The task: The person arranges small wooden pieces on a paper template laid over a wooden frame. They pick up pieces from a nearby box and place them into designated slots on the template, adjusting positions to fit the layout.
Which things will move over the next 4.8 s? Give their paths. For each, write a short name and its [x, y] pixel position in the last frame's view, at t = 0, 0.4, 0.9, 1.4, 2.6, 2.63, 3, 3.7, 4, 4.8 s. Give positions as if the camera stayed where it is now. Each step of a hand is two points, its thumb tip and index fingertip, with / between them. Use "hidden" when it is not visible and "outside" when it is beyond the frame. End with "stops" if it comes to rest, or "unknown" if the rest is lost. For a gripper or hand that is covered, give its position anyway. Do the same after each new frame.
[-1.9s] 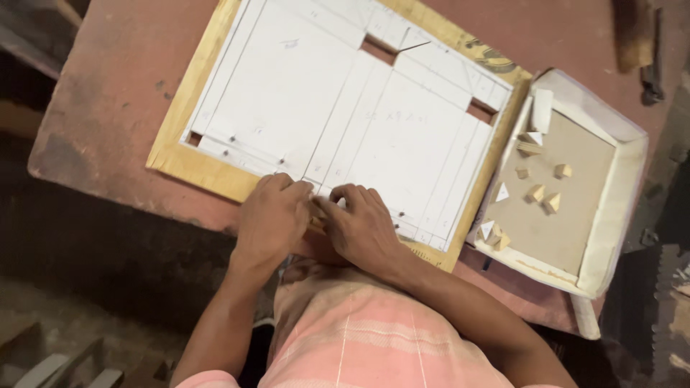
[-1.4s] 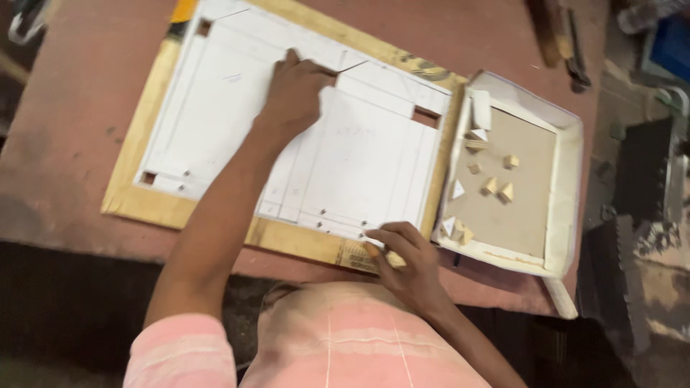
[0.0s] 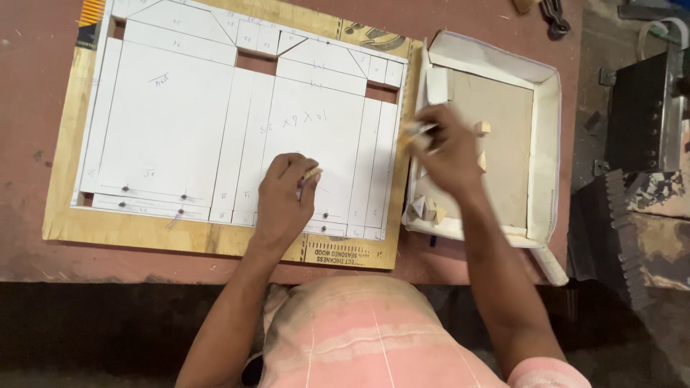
white-faced wooden triangle: [420, 129] [330, 159] [363, 143] [355, 142] stops
white-faced wooden triangle: [415, 138] [324, 164] [345, 162] [327, 157] stops
white-faced wooden triangle: [313, 172] [286, 164] hidden hidden [283, 160] [283, 160] [283, 160] [283, 160] [283, 160] [280, 145]
white-faced wooden triangle: [418, 206] [418, 206] [418, 206] [418, 206] [341, 206] [339, 210] [323, 198] [319, 193] stops
white-faced wooden triangle: [439, 214] [439, 214] [439, 214] [439, 214] hidden hidden hidden [281, 186] [279, 185] [286, 202]
white-faced wooden triangle: [429, 209] [429, 209] [429, 209] [429, 209] hidden hidden [353, 187] [350, 189] [338, 175] [348, 178]
left hand: [315, 173]/[313, 160] [299, 160]/[300, 150] [350, 176]/[346, 150] [347, 174]/[340, 141] [328, 217]/[334, 191] [328, 218]/[341, 199] [321, 203]/[318, 189] [284, 196]/[275, 177] [279, 194]/[273, 180] [282, 142]/[285, 137]
right hand: [403, 142]/[413, 121] [332, 167]/[328, 146] [381, 153]/[374, 129] [475, 175]/[478, 157] [351, 218]/[342, 200] [345, 221]/[336, 203] [353, 196]/[353, 173] [364, 200]/[351, 185] [355, 176]/[346, 163] [341, 181]/[342, 167]

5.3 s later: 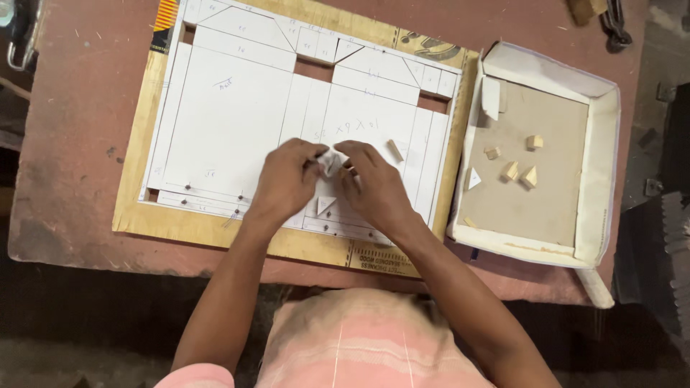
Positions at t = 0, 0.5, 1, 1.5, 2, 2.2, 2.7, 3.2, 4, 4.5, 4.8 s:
white-faced wooden triangle: [362, 166] [362, 166] [362, 166] [362, 166] [362, 166] [362, 166] [362, 166] [359, 160] [389, 205] [397, 210] [391, 203]
white-faced wooden triangle: [326, 161] [336, 172] [327, 159] [323, 146] [320, 69] [318, 75] [299, 71] [279, 68] stops
white-faced wooden triangle: [325, 204] [325, 204] [325, 204] [325, 204] [325, 204] [325, 204] [325, 204] [325, 204] [316, 192] stops
white-faced wooden triangle: [336, 162] [346, 175] [329, 167] [327, 154] [324, 74] [322, 79] [299, 75] [274, 71] stops
left hand: [316, 165]/[326, 150] [338, 185]/[337, 157] [334, 178]/[330, 129] [333, 160]/[324, 133] [333, 90]/[322, 62] [336, 97]/[324, 63] [312, 93]/[326, 84] [309, 150]/[319, 126] [324, 197]/[319, 173] [385, 227]/[390, 200] [386, 206]/[391, 190]
right hand: [342, 176]/[340, 149] [368, 188]/[370, 165] [434, 248]/[437, 237] [409, 244]/[412, 237] [416, 244]/[418, 237] [417, 244]/[418, 238] [417, 245]/[419, 239] [362, 171]/[358, 146] [388, 217]/[393, 195] [466, 193]/[477, 172] [457, 186]/[464, 171]

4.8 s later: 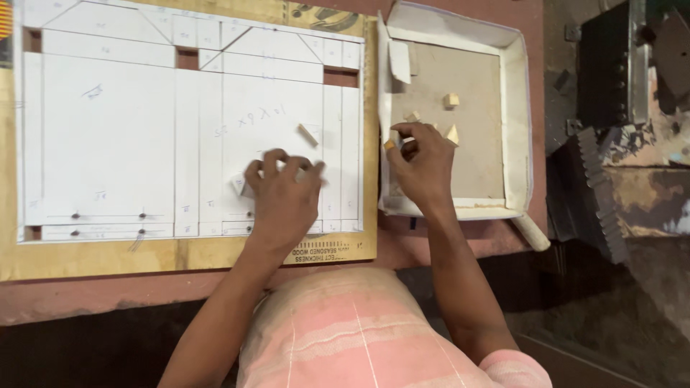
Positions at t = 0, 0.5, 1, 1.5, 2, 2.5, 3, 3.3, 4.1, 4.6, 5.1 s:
white-faced wooden triangle: [321, 178] [295, 168] [299, 166] [300, 165] [300, 166] [308, 166] [220, 75] [195, 49] [193, 54] [219, 60] [219, 60]
white-faced wooden triangle: [397, 140] [310, 166] [308, 166] [308, 165] [308, 166] [314, 167] [226, 79] [200, 52] [198, 59] [224, 65] [224, 65]
left hand: [317, 182]/[319, 164] [303, 186]/[295, 159] [302, 181]/[298, 157] [297, 181]/[301, 149] [292, 180]/[303, 157] [311, 179]/[304, 150] [232, 82]/[225, 55] [207, 58]/[197, 36] [210, 79]/[188, 40] [227, 86]/[185, 40] [179, 71]/[150, 34]
right hand: [385, 148]/[390, 131] [312, 177]/[310, 151] [315, 175]/[313, 158] [313, 178]/[317, 165] [312, 180]/[315, 160] [319, 184]/[321, 162] [328, 194]/[329, 177] [329, 193]/[330, 176] [327, 196]/[327, 178] stops

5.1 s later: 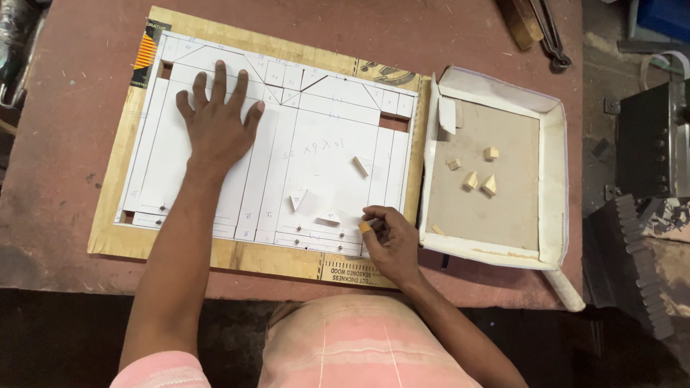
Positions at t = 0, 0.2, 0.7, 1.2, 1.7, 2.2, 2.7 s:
white-faced wooden triangle: [329, 217] [329, 217] [329, 217] [327, 217] [338, 209] [343, 208] hidden
plain wooden wedge: [471, 181] [471, 181] [471, 181] [471, 181] [471, 181] [471, 181] [350, 200]
left hand: [259, 106]/[242, 76] [260, 108]/[248, 80] [305, 202]/[298, 174] [338, 225]/[340, 209] [345, 215]/[339, 197] [339, 213]/[337, 197] [350, 232]/[343, 200]
right hand: [364, 227]/[367, 211] [364, 225]/[367, 211] [364, 225]/[366, 212] [364, 227]/[366, 215] [390, 231]/[393, 217] [474, 197]/[484, 169] [355, 210]/[352, 192]

